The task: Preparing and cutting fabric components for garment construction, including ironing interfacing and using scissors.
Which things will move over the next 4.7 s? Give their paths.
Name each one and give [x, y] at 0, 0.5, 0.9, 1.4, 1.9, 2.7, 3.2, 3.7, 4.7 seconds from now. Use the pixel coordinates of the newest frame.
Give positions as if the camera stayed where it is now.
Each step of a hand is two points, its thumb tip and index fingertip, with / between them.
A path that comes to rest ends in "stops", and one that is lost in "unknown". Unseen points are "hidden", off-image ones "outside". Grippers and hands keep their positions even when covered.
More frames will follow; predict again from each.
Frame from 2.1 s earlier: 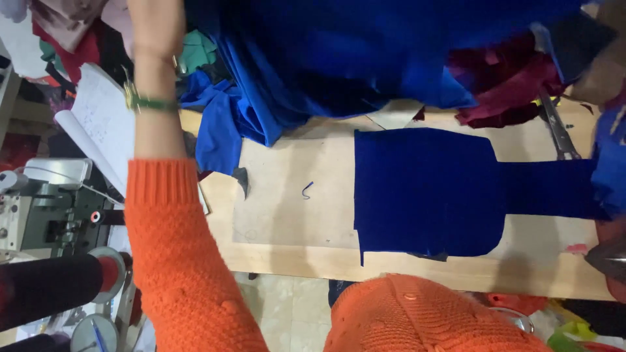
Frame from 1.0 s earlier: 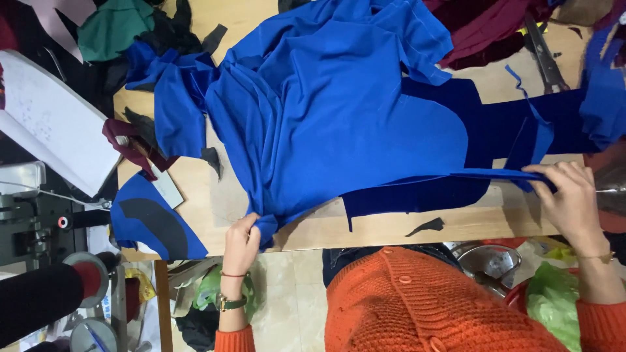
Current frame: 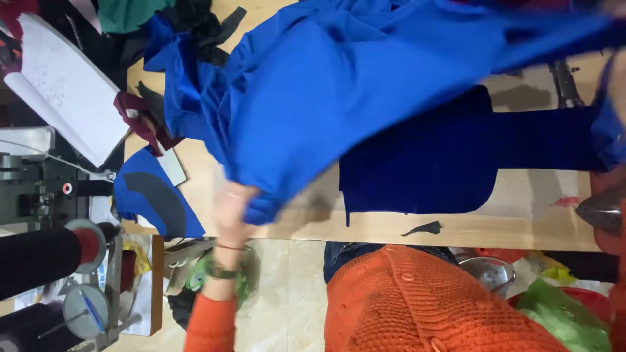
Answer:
large royal blue fabric: [328, 88] [344, 109] [344, 119] [339, 114] [337, 109] [338, 111] [344, 114] [338, 123] [339, 109]
left hand: [264, 222]/[256, 191] [312, 238]/[298, 227] [341, 279]/[332, 275] [327, 202]/[325, 191] [333, 214]/[326, 207] [370, 238]/[370, 216] [379, 235]/[381, 232] [394, 245]/[387, 239] [369, 150]/[356, 122]
right hand: [606, 56]/[588, 19] [590, 166]/[577, 138] [591, 160]/[576, 132] [558, 152]/[555, 141] [583, 131]/[575, 121] [565, 152]/[557, 142] [575, 152]/[566, 145] [579, 164]/[557, 153] [491, 155]/[511, 132]

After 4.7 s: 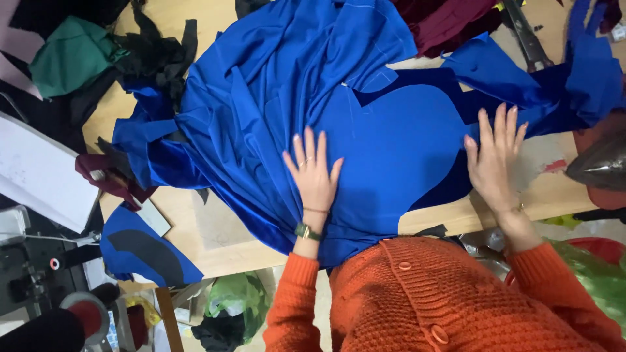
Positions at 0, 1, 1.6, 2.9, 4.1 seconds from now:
large royal blue fabric: [303, 122] [309, 128] [290, 130] [293, 113] [285, 118]
left hand: [343, 158]/[323, 133] [315, 181]/[312, 187] [374, 165]/[365, 150] [428, 178]/[426, 142] [425, 186]/[420, 150]
right hand: [466, 136]/[482, 109] [389, 224]/[386, 219] [390, 175]/[382, 155] [469, 100]/[493, 65] outside

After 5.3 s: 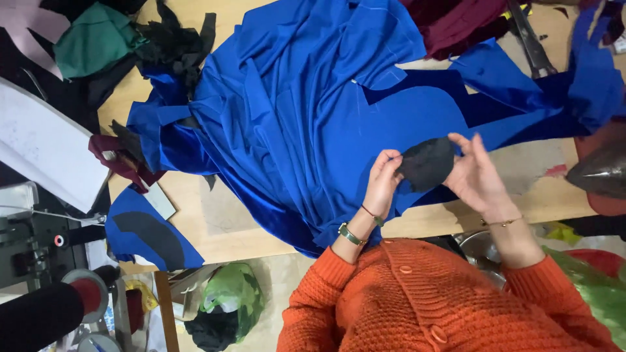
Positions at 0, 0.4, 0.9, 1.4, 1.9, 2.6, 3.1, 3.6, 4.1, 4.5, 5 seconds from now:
black interfacing piece: [426, 163] [416, 169] [412, 165] [412, 156] [438, 138] [419, 132] [420, 147] [419, 136] [418, 133] [413, 131] [409, 132]
left hand: [398, 159]/[399, 157] [386, 157]/[390, 153] [378, 144]/[373, 130] [436, 180]/[429, 138] [397, 137]/[394, 123] [391, 118]/[388, 122] [391, 119]/[389, 124] [400, 110]/[391, 109] [388, 106]/[376, 88] [402, 163]/[394, 141] [401, 173]/[389, 136]
right hand: [477, 137]/[450, 136] [446, 153]/[459, 135] [470, 125]/[475, 117] [429, 152]/[437, 125] [460, 125]/[461, 117] [443, 127]/[448, 131] [448, 157]/[440, 148] [454, 136]/[460, 130] [457, 143]/[460, 136] [458, 134]/[463, 122] [386, 151]/[388, 120]

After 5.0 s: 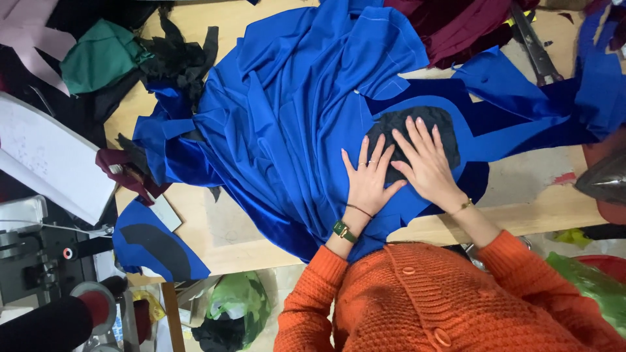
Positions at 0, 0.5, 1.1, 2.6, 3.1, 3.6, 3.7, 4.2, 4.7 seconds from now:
steam iron: [603, 181] [603, 181] [603, 181] [603, 181] [603, 181] [582, 189] [549, 178] [423, 138] [417, 137]
left hand: [407, 182]/[394, 146] [410, 188]/[388, 140] [398, 161]/[392, 132] [386, 161]/[380, 130] [384, 162]/[381, 132] [385, 162]/[381, 132] [385, 161]/[379, 132] [385, 159]/[378, 129] [377, 161]/[361, 131]
right hand: [391, 162]/[392, 131] [407, 155]/[411, 122] [411, 153]/[414, 121] [433, 169]/[434, 140] unknown

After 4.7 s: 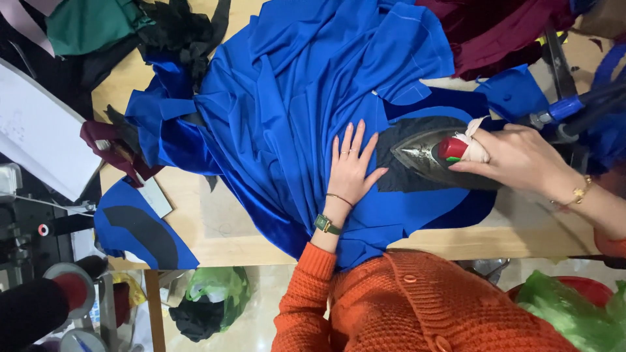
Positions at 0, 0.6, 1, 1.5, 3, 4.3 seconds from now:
steam iron: [450, 156] [459, 159] [463, 161] [503, 198] [435, 178] [439, 191]
left hand: [389, 167]/[377, 134] [394, 177]/[384, 141] [394, 176]/[382, 140] [393, 179]/[382, 141] [380, 184]/[379, 146] [376, 188]/[378, 146]
right hand: [457, 170]/[477, 145] [458, 170]/[470, 146] [459, 169]/[479, 147] [509, 213]/[504, 172] [435, 187]/[446, 150] [440, 193]/[460, 170]

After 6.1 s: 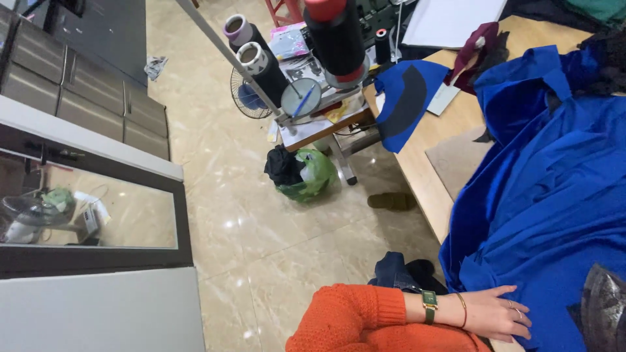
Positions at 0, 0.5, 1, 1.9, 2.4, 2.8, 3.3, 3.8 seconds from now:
left hand: [515, 343]/[529, 337] outside outside outside outside outside outside outside

